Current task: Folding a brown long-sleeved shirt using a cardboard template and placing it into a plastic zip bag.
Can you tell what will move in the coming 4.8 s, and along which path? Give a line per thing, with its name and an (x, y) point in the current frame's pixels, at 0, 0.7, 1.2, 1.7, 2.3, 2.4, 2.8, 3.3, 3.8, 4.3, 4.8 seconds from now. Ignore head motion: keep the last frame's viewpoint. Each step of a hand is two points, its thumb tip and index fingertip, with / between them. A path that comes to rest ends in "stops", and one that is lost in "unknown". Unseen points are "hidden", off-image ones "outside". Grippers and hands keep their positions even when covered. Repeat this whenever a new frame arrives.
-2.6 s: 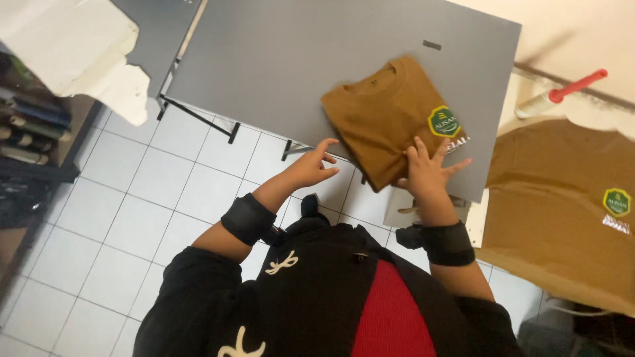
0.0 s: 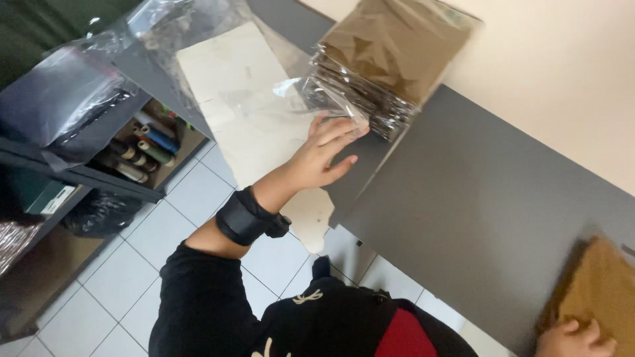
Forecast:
folded brown shirt: (598, 296) (578, 296) (568, 285) stops
clear plastic bag: (293, 107) (596, 271) (616, 291) (480, 227) (457, 266) (469, 262) (516, 277) (516, 260) (474, 213) (488, 208) (485, 204)
left hand: (350, 155)/(363, 128) (450, 295)/(445, 242) (426, 266)/(440, 253) (389, 260)/(400, 257) (395, 194)/(392, 190) (394, 178)/(391, 179) (398, 152)/(399, 154) (395, 152)/(397, 155) (387, 138)/(387, 141) (381, 200)/(397, 180) (372, 238)/(390, 219)
right hand: (567, 328)/(588, 327) (513, 297)/(534, 290) (445, 298)/(466, 273) (432, 276)/(431, 264) (465, 310)/(465, 307) (482, 317)/(483, 313) (520, 330)/(513, 313) (396, 279)/(402, 244) (382, 254)/(375, 238) (453, 264)/(466, 247) (453, 266)/(471, 252)

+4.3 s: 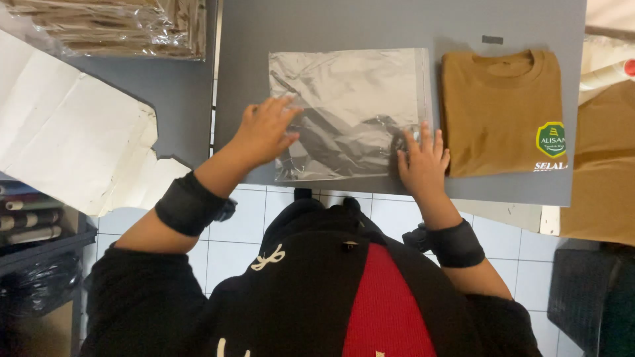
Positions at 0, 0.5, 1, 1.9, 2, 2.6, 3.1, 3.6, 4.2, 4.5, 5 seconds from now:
folded brown shirt: (503, 113) (503, 113) (503, 113) (504, 134) (497, 138) (496, 140) (495, 160) (473, 181) (464, 153) (468, 142) (456, 145)
clear plastic bag: (349, 113) (353, 106) (378, 136) (419, 160) (433, 165) (462, 163) stops
left hand: (294, 137)/(297, 107) (310, 177)/(316, 149) (313, 185)/(315, 152) (339, 173)/(326, 147) (354, 177)/(346, 151) (400, 202)/(417, 189) (402, 199)/(436, 183) (428, 190)/(454, 195) (433, 169)/(430, 154) (435, 146)/(420, 147) (439, 146)/(401, 140)
right hand: (396, 156)/(400, 134) (399, 157)/(408, 135) (399, 159)/(409, 138) (449, 201)/(465, 169) (446, 209)/(460, 175) (506, 195)/(496, 177) (527, 211)/(520, 194) (512, 213)/(499, 206) (524, 166)/(510, 159) (535, 141)/(528, 136) (501, 135)/(517, 117)

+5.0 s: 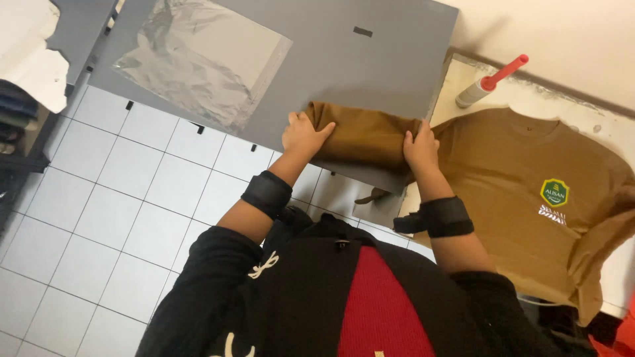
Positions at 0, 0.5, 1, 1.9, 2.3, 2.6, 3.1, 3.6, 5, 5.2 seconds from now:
folded brown shirt: (363, 136) (360, 150) (376, 154) (402, 161) (397, 163) (400, 166) (413, 175) (431, 200) (441, 201) (445, 196)
clear plastic bag: (205, 60) (205, 60) (205, 60) (294, 72) (291, 65) (294, 74) (297, 70) (302, 70) (250, 22) (285, 51)
left hand: (334, 127)/(303, 118) (327, 136)/(310, 115) (363, 141)/(359, 119) (284, 140)/(287, 137) (285, 124)/(277, 114) (295, 132)/(284, 124) (293, 135)/(298, 119) (330, 124)/(346, 120) (273, 33)/(269, 28) (286, 122)/(283, 111)
right hand: (407, 133)/(423, 118) (399, 151)/(397, 131) (380, 166)/(390, 124) (411, 165)/(420, 152) (407, 166)/(415, 150) (409, 169)/(418, 155) (421, 179)/(432, 166) (442, 210)/(452, 193) (450, 201)/(462, 189) (454, 201)/(464, 187)

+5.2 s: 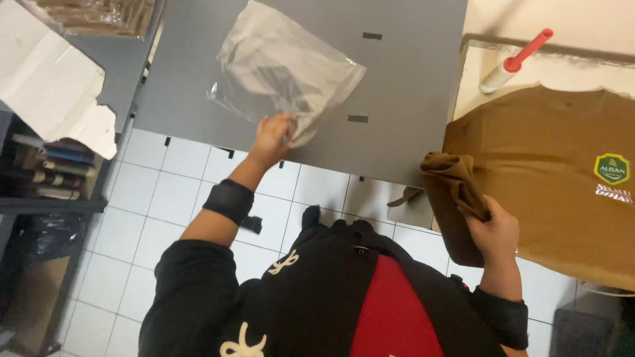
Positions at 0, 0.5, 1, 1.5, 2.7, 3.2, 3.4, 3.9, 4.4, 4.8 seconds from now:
folded brown shirt: (456, 206) (447, 213) (404, 235) (369, 236) (335, 175) (336, 166) (334, 154) (342, 129) (351, 138) (359, 134)
clear plastic bag: (283, 71) (288, 77) (274, 71) (276, 81) (292, 80) (300, 90) (292, 86) (286, 69) (292, 66) (296, 57)
left hand: (291, 138)/(287, 128) (282, 160)/(280, 151) (279, 160)/(287, 136) (276, 137)/(275, 136) (283, 136)/(295, 116) (292, 134)/(305, 111) (292, 131)/(306, 106) (300, 130)/(314, 104) (304, 134)/(315, 104) (298, 131)/(311, 105)
right hand: (466, 212)/(477, 197) (462, 225)/(471, 204) (409, 238)/(427, 227) (376, 243)/(388, 228) (347, 186)/(352, 168) (338, 162)/(350, 151) (337, 146)/(350, 142) (344, 114)/(356, 107) (320, 147)/(321, 140) (343, 143)/(346, 127)

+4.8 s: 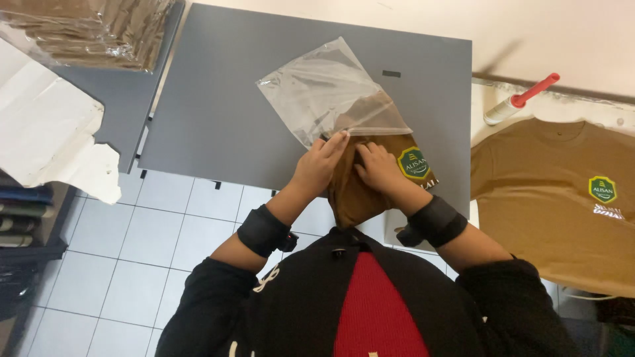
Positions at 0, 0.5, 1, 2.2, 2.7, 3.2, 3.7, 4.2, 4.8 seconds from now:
folded brown shirt: (377, 159) (365, 157) (366, 159) (363, 158) (357, 171) (370, 192) (360, 205) (354, 204) (361, 166)
clear plastic bag: (329, 92) (319, 93) (319, 92) (334, 100) (341, 106) (373, 132) (371, 166) (363, 169) (364, 138)
left hand: (330, 159)/(345, 134) (331, 163)/(340, 147) (332, 164)/(340, 146) (323, 172)/(319, 153) (303, 159)/(292, 145) (326, 174)/(320, 163) (310, 200)/(305, 186) (304, 198)/(305, 193) (312, 194)/(306, 141)
right hand: (362, 168)/(363, 153) (324, 150)/(316, 135) (318, 155)/(302, 145) (416, 149)/(410, 143) (395, 141)/(402, 139) (415, 185)/(413, 191) (401, 234)/(399, 236) (402, 229)/(398, 225) (409, 216)/(412, 187)

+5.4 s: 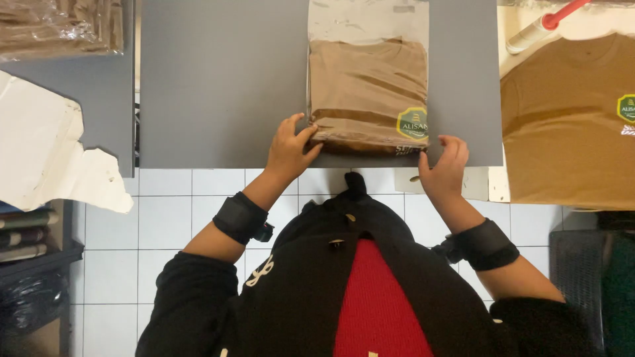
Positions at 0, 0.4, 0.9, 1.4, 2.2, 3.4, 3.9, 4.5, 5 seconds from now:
folded brown shirt: (368, 97) (365, 100) (373, 100) (367, 97) (362, 98) (368, 87) (375, 77) (385, 79) (371, 66)
clear plastic bag: (368, 73) (365, 73) (372, 79) (369, 76) (366, 74) (371, 68) (373, 56) (394, 48) (377, 84)
left hand: (319, 146)/(314, 127) (322, 138)/(321, 137) (327, 162)/(330, 139) (383, 153)/(400, 141) (400, 150)/(410, 136) (319, 118)/(312, 97) (325, 69)/(308, 52) outside (315, 139)/(322, 128)
right hand: (421, 157)/(434, 140) (385, 165)/(387, 134) (440, 156)/(441, 139) (417, 137)/(421, 134) (414, 133)/(422, 127) (407, 152)/(420, 135) (438, 90)/(452, 82) outside (466, 124)/(469, 121)

